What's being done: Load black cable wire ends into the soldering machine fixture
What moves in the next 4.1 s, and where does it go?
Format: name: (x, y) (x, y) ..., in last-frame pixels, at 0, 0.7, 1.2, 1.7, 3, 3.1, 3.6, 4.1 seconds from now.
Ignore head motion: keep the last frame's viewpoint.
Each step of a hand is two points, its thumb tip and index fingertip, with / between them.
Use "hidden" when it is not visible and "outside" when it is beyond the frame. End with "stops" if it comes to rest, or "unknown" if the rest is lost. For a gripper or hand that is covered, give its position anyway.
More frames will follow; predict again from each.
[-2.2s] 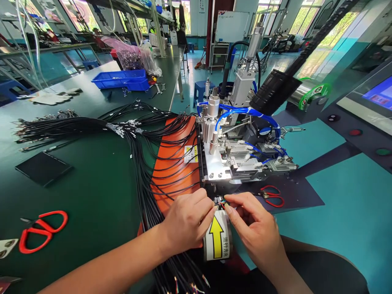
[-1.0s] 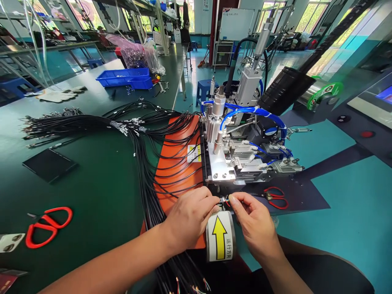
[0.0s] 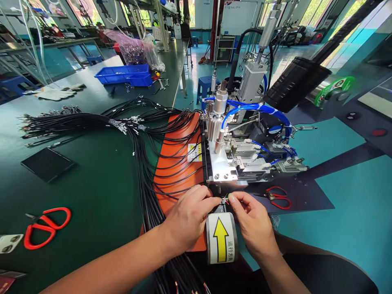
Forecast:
right hand: (231, 196)/(226, 196) (230, 195)/(227, 199) (230, 195)/(228, 202) (230, 193)/(228, 204) (229, 194)/(227, 204) (229, 195)/(227, 205) (228, 200)/(228, 208) (233, 197)/(228, 196)

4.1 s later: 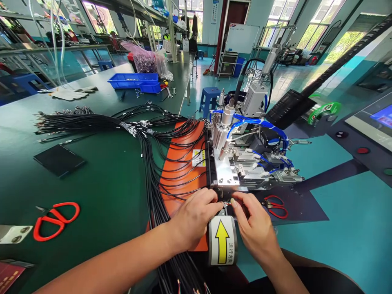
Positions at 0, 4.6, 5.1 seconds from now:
black cable with stripped wire ends: (224, 204) (182, 193) (182, 193)
left hand: (216, 209)/(224, 210) (192, 81)/(190, 83) (169, 170)/(174, 171)

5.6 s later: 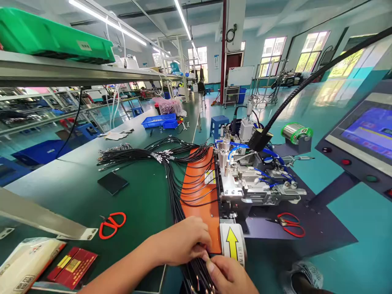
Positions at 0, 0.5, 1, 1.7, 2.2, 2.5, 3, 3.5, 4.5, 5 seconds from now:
black cable with stripped wire ends: (205, 256) (231, 246) (237, 241) (231, 220) (232, 220) stops
left hand: (208, 258)/(209, 259) (224, 234)/(229, 231) (230, 242)/(233, 248) (233, 223)/(233, 233) unknown

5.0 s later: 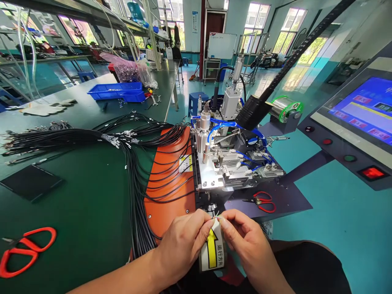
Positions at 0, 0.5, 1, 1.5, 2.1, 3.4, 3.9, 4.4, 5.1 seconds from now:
left hand: (210, 225)/(212, 231) (211, 226)/(210, 233) (213, 229)/(211, 236) (213, 230)/(210, 237) (213, 230)/(210, 238) (214, 233)/(207, 245) (212, 226)/(209, 235) stops
right hand: (222, 218)/(218, 227) (222, 224)/(218, 229) (224, 223)/(219, 222) (226, 220)/(221, 219) (227, 222)/(224, 232) (222, 230)/(218, 236) (230, 219)/(226, 217) (224, 219)/(218, 219) (223, 217)/(222, 227)

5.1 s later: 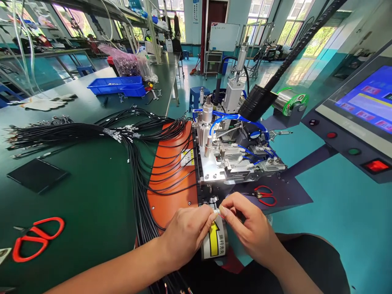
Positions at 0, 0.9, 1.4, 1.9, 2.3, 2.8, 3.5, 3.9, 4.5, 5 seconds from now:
black cable with stripped wire ends: (216, 212) (217, 210) (215, 207) (212, 200) stops
left hand: (214, 218)/(211, 226) (213, 216)/(211, 224) (212, 216)/(216, 213) (203, 206)/(210, 206) (200, 204)/(209, 203) (200, 203)/(209, 203) (197, 204)/(206, 204) stops
right hand: (225, 208)/(223, 218) (223, 207)/(223, 218) (224, 202)/(224, 214) (221, 195)/(221, 204) (221, 195)/(221, 204) (221, 194)/(221, 203) (221, 194)/(222, 205) (222, 197)/(220, 207) (222, 198)/(221, 206) (224, 198)/(218, 193)

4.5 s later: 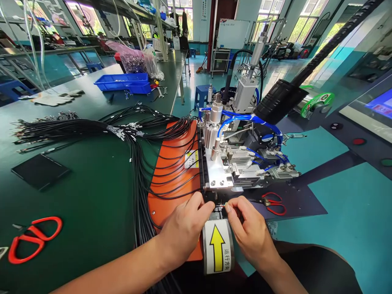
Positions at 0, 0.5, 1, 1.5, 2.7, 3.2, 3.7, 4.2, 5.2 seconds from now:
black cable with stripped wire ends: (218, 207) (218, 207) (218, 207) (218, 208) (214, 207) (209, 210) (181, 209) stops
black cable with stripped wire ends: hidden hidden hidden hidden hidden hidden (217, 228) (226, 223) (223, 217)
left hand: (201, 214)/(211, 213) (201, 214)/(211, 214) (203, 214)/(211, 214) (201, 214)/(210, 215) (197, 216)/(207, 214) (198, 226)/(206, 209) (217, 231)/(222, 229) (222, 230)/(225, 231) (218, 225)/(214, 234)
right hand: (229, 207)/(227, 215) (231, 206)/(224, 201) (230, 205)/(224, 206) (229, 201)/(226, 210) (229, 199)/(228, 212) unknown

